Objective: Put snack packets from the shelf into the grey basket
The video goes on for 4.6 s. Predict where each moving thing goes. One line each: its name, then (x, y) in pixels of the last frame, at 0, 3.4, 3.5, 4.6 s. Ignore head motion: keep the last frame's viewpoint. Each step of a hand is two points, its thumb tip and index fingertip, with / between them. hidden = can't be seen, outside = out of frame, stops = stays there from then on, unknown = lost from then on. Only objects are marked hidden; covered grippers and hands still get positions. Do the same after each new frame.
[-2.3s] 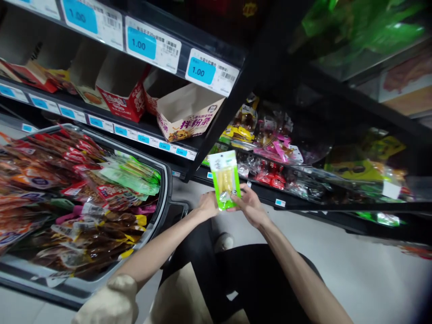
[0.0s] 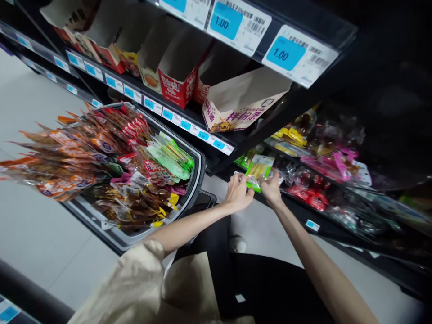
green and white snack packet: hidden (232, 167) (257, 168) (259, 186)
right hand: (257, 174)/(267, 168) (258, 181)/(258, 186) (276, 184)/(276, 189) (250, 199)/(253, 188)

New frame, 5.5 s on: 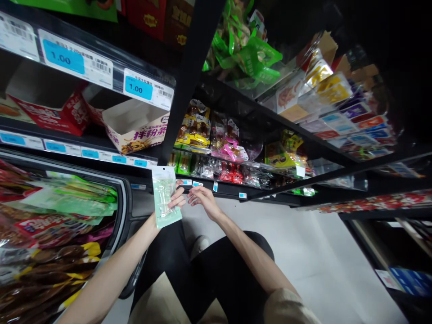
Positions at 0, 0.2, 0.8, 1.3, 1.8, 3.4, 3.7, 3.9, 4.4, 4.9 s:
green and white snack packet: (165, 195) (167, 195) (182, 194) (189, 163) (180, 160) hidden hidden hidden hidden hidden
green and white snack packet: hidden hidden hidden hidden hidden (73, 186) (150, 188) (185, 179) (189, 184) (189, 185)
left hand: (177, 184)/(180, 187) (178, 183)/(180, 188) (175, 191)/(172, 180) (186, 213)/(189, 220) (185, 214)/(190, 219) unknown
right hand: (192, 190)/(190, 192) (191, 190)/(190, 192) (182, 202)/(182, 195) (188, 162)/(190, 160) (172, 170)/(175, 167) (101, 188)/(99, 190) (166, 190)/(171, 189) (194, 188)/(198, 186) (188, 198)/(191, 190) (188, 198)/(192, 191)

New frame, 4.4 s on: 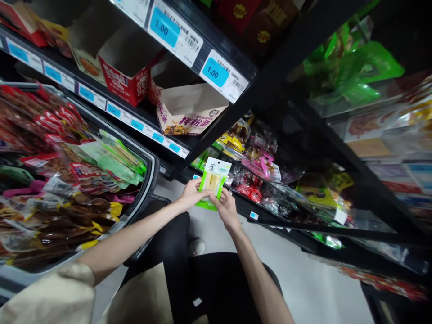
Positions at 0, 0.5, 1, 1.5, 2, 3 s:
left hand: (216, 194)/(212, 184) (215, 195)/(211, 185) (216, 195)/(211, 185) (215, 194)/(211, 184) (215, 190)/(214, 180) (206, 175)/(214, 179)
right hand: (209, 196)/(213, 189) (208, 196)/(212, 191) (208, 196)/(212, 191) (209, 195)/(212, 190) (214, 190)/(216, 186) (196, 206)/(198, 187)

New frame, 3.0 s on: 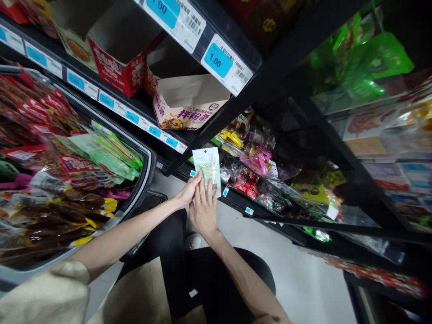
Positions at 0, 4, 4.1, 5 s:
green and white snack packet: hidden (167, 163) (203, 172) (209, 190)
right hand: (194, 202)/(196, 183) (166, 173)/(172, 166) (202, 183)/(204, 175) (214, 192)/(205, 192)

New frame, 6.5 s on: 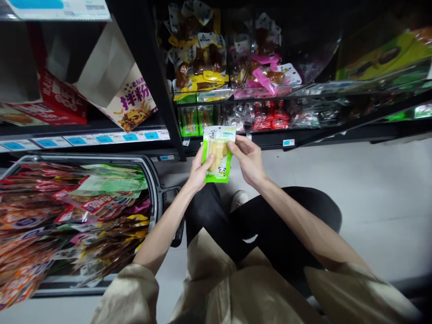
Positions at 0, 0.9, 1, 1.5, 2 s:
green and white snack packet: (218, 154) (223, 153) (223, 153) (211, 156) (207, 159)
left hand: (216, 154)/(213, 139) (218, 158)/(215, 140) (218, 158)/(216, 140) (209, 153)/(204, 143) (206, 159)/(204, 150)
right hand: (229, 142)/(228, 136) (233, 144)/(232, 127) (233, 144)/(232, 127) (213, 162)/(220, 146) (207, 169)/(212, 154)

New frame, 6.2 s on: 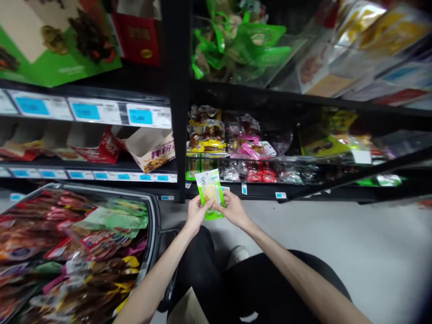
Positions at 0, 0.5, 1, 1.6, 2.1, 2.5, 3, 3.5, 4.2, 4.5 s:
green and white snack packet: (211, 193) (210, 197) (210, 195) (210, 196) (209, 184) (206, 188) (206, 187) (209, 186) (213, 190) (213, 190)
left hand: (214, 200)/(211, 196) (215, 202)/(211, 199) (213, 202)/(209, 199) (213, 201)/(209, 198) (213, 198)/(210, 188) (208, 195)/(207, 191) (207, 195)/(206, 190) (204, 193)/(210, 190) (211, 203)/(214, 191) (211, 203)/(215, 192)
right hand: (208, 207)/(215, 198) (209, 208)/(210, 200) (208, 208)/(209, 200) (208, 208)/(210, 200) (212, 203)/(210, 194) (203, 218)/(202, 196) (203, 217)/(202, 196) (203, 216)/(210, 191) (215, 204)/(217, 192) (215, 204)/(218, 193)

